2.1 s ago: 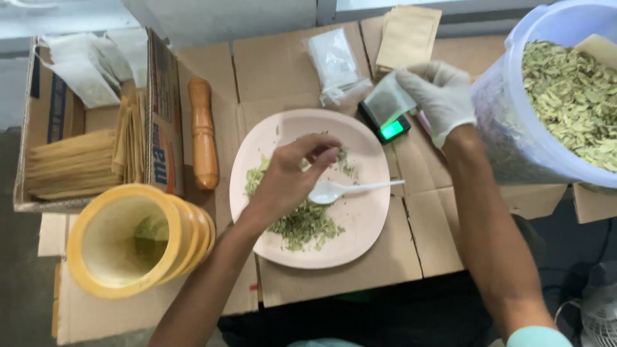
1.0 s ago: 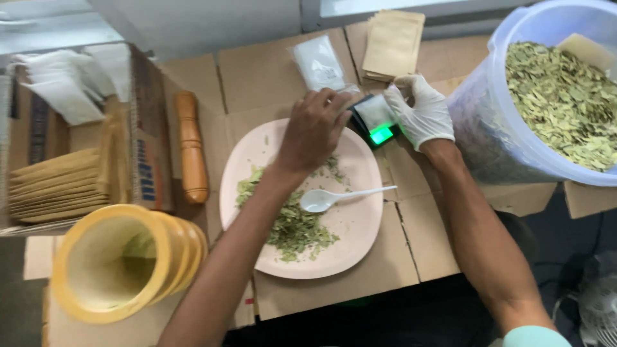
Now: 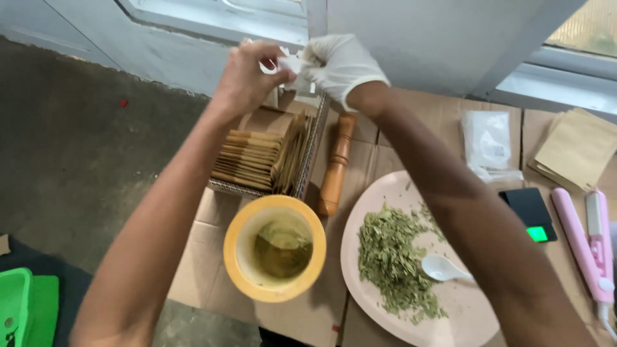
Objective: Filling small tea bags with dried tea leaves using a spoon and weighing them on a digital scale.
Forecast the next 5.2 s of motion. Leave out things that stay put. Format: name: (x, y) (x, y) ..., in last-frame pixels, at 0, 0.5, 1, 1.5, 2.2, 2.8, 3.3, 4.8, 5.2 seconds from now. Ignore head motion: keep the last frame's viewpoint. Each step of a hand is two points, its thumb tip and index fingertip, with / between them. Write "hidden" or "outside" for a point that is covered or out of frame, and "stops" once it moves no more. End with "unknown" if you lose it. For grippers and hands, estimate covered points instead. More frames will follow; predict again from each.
filled white tea bag: (294, 71) (289, 81) (297, 77) (317, 84) hidden hidden hidden hidden hidden
white drawstring tea bag: hidden hidden hidden hidden hidden hidden hidden (475, 247) (463, 252)
clear plastic pack of empty tea bags: (488, 144) (488, 144) (488, 144) (488, 144) (488, 116) (500, 133) (495, 138) (496, 152) (496, 152)
left hand: (291, 75)/(287, 71) (289, 104)/(294, 23) (293, 101)/(294, 20) (315, 106)/(322, 31) (475, 169)/(482, 139) (507, 139)/(500, 148) (509, 149)/(505, 152) (462, 252)/(460, 238) (477, 264)/(465, 241)
right hand: (312, 73)/(306, 77) (292, 61)/(284, 61) (319, 55)/(311, 50) (368, 90)/(371, 67) (495, 167)/(488, 161) (507, 162)/(507, 145) (490, 167)/(497, 160) (488, 235)/(504, 219) (454, 266)/(462, 245)

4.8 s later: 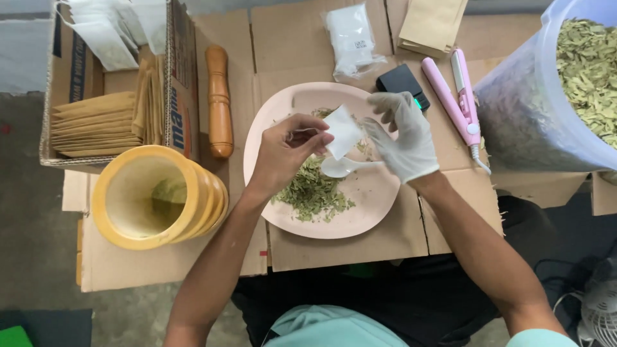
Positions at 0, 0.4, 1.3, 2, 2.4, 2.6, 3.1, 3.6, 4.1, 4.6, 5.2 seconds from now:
white drawstring tea bag: (341, 131) (334, 140) (337, 135) (332, 125) (334, 122) (337, 126) (328, 143) (334, 136) (336, 148) (333, 143) (308, 120)
left hand: (330, 139)/(328, 127) (339, 144)/(328, 127) (334, 137)/(330, 126) (338, 134)/(336, 112) (337, 136)/(335, 128) (338, 137)/(336, 128) (346, 143)/(343, 136) (335, 134)/(339, 123) (347, 157)/(352, 128) (347, 157)/(352, 121) (325, 135)/(321, 102)
right hand: (365, 121)/(371, 100) (335, 156)/(336, 135) (340, 139)/(338, 134) (342, 142)/(341, 134) (340, 145)/(338, 136) (345, 148)/(341, 134) (333, 156)/(333, 138) (347, 148)/(337, 138) (347, 160)/(337, 150) (354, 154)/(346, 141) (365, 178)/(363, 150)

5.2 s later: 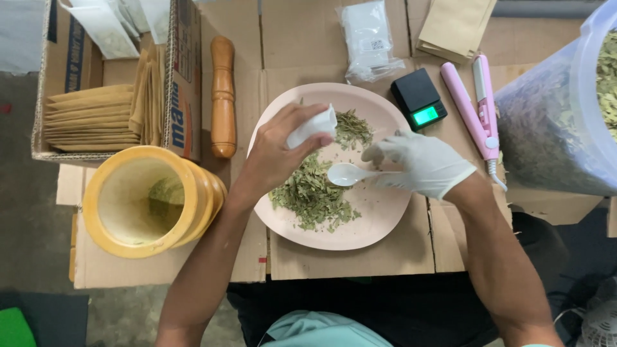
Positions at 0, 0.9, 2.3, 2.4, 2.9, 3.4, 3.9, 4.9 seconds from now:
white drawstring tea bag: (315, 126) (294, 111) (305, 113) (305, 115) (322, 131) (338, 142) (343, 142) (302, 113)
white plastic spoon: (365, 174) (349, 160) (331, 153) (335, 153) (397, 115) (380, 127) (380, 133) (357, 133)
left hand: (332, 143)/(330, 107) (312, 116)/(305, 87) (321, 124)/(308, 90) (322, 125)/(310, 91) (337, 148)/(336, 108) (349, 160)/(351, 123) (352, 158)/(352, 119) (320, 125)/(304, 86)
right hand: (371, 189)/(370, 158) (375, 159)/(351, 157) (335, 140)/(339, 142) (339, 138)/(343, 140) (419, 96)/(413, 104) (391, 109)/(386, 113) (371, 131)/(370, 125) (358, 128)/(362, 127)

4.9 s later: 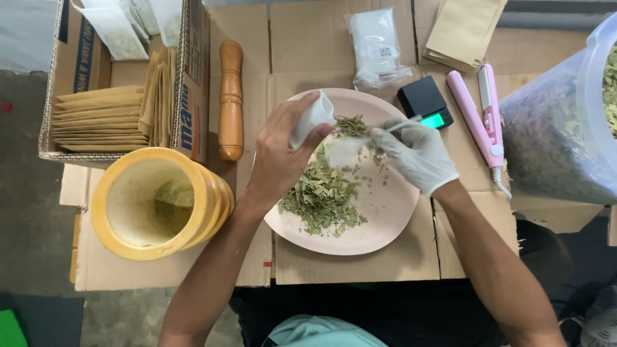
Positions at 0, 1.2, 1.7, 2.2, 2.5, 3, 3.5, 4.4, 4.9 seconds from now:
white drawstring tea bag: (314, 118) (332, 133) (350, 147) (351, 148) (328, 127) (327, 125) (329, 127) (335, 134) (355, 153)
white plastic spoon: (369, 139) (404, 122) (392, 134) (397, 139) (405, 127) (352, 170) (393, 142) (406, 128) (399, 135)
left hand: (333, 130)/(317, 91) (346, 149)/(342, 110) (360, 165)/(360, 128) (360, 166)/(362, 128) (341, 141)/(332, 109) (341, 138)/(331, 106) (341, 142)/(333, 110) (345, 148)/(346, 116) (364, 170)/(367, 137)
right hand: (367, 134)/(370, 132) (423, 102)/(413, 110) (395, 124)/(394, 120) (390, 138)/(397, 127) (437, 104)/(419, 112) (353, 158)/(348, 158) (372, 145)/(370, 141) (435, 97)/(415, 107) (411, 117)/(400, 125)

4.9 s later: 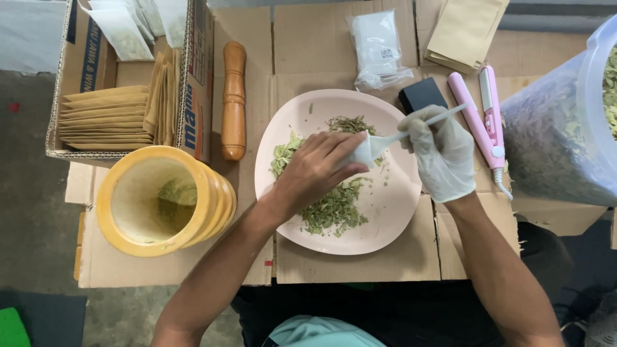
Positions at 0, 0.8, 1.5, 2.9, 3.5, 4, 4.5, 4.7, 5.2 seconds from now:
white drawstring tea bag: (357, 153) (355, 149) (333, 129) (329, 126) (356, 150) (342, 138) stops
white plastic spoon: (400, 135) (400, 139) (405, 129) (386, 137) (391, 146) (401, 140) (365, 163) (368, 156) (402, 133)
left hand: (366, 170)/(369, 137) (368, 168)/(365, 128) (346, 145)/(342, 115) (341, 142)/(335, 110) (366, 167)/(365, 131) (354, 151)/(353, 118) (353, 152)/(352, 120) (353, 151)/(350, 119) (349, 148)/(349, 116)
right hand: (412, 117)/(401, 125) (407, 131)/(394, 127) (426, 111)/(415, 108) (402, 119)/(395, 128) (393, 139)/(391, 133) (414, 120)/(406, 121) (362, 146)/(359, 162) (374, 137)/(368, 152) (429, 106)/(408, 114)

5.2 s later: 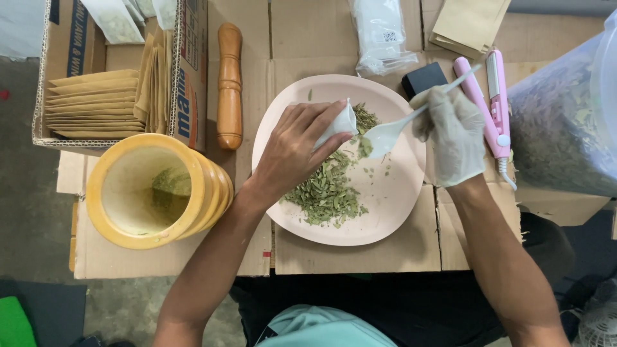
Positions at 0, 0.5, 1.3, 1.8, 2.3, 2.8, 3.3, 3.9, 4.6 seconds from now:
white drawstring tea bag: (339, 123) (350, 141) (358, 142) (347, 133) (356, 135) (334, 116) (316, 101) (319, 104) (328, 109)
white plastic spoon: (405, 120) (403, 122) (393, 126) (398, 114) (400, 134) (418, 110) (338, 137) (338, 152) (369, 141)
left hand: (350, 137)/(350, 103) (363, 153)/(366, 123) (369, 161)/(369, 123) (364, 158)/(355, 107) (361, 155)/(362, 111) (346, 136)/(341, 101) (333, 114)/(315, 78) (334, 119)/(319, 83) (341, 125)/(327, 88)
right hand: (434, 92)/(412, 101) (423, 102)/(408, 110) (404, 111)/(389, 117) (426, 96)/(402, 100) (414, 129)/(394, 125) (394, 131)/(382, 122) (345, 152)/(333, 133) (353, 161)/(343, 156) (381, 126)/(376, 135)

